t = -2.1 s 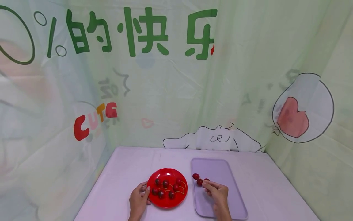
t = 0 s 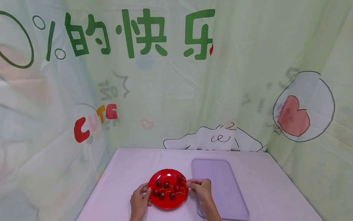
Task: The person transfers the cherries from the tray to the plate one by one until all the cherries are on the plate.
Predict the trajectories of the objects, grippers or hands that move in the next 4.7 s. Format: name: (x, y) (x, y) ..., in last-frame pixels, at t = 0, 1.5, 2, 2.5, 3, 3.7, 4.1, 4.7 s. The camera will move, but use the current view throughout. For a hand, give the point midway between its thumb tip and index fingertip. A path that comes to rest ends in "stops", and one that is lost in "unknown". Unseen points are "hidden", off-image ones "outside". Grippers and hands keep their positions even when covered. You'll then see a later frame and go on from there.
red cherry with stem: (180, 178) (173, 183) stops
right hand: (196, 181) (188, 183) (190, 183) (196, 181) (209, 177) (220, 177) (222, 180) (215, 182)

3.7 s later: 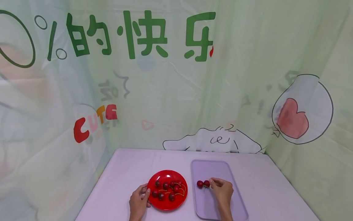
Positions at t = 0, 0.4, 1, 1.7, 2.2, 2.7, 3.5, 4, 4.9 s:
right hand: (219, 178) (221, 182) (215, 184) (212, 186) (219, 187) (225, 187) (224, 185) (223, 184) (218, 184)

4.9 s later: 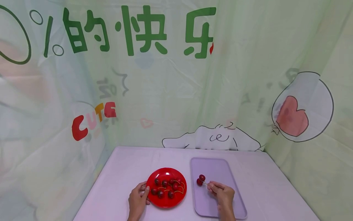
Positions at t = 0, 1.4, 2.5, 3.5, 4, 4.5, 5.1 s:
red cherry with stem: (202, 178) (196, 174) (183, 175) (174, 175) (170, 175) (168, 176) (167, 176)
right hand: (218, 182) (211, 178) (201, 176) (189, 174) (185, 174) (181, 173) (177, 176)

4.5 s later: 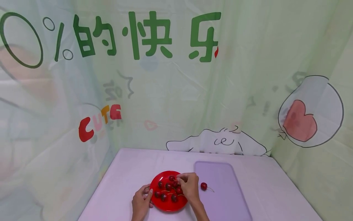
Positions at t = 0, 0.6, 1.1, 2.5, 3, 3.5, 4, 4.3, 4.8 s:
right hand: (185, 176) (181, 179) (179, 180) (203, 179) (215, 182) (222, 189) stops

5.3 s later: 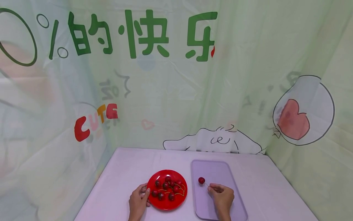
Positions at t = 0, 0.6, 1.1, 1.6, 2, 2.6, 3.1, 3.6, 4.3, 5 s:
red cherry with stem: (202, 180) (201, 179) (200, 179) (198, 178) (194, 177) (188, 176) (183, 174) (181, 174) (176, 174) (171, 176)
right hand: (218, 185) (218, 184) (217, 183) (215, 182) (211, 181) (206, 179) (201, 177) (197, 177) (193, 175) (187, 176)

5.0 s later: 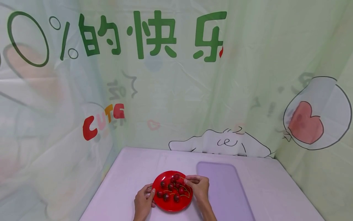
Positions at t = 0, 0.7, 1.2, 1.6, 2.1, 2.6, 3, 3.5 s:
red cherry with stem: (176, 177) (172, 178) (171, 178) (170, 179) stops
right hand: (193, 178) (189, 177) (187, 177) (186, 177) (184, 178) (182, 178) (182, 179) (189, 176)

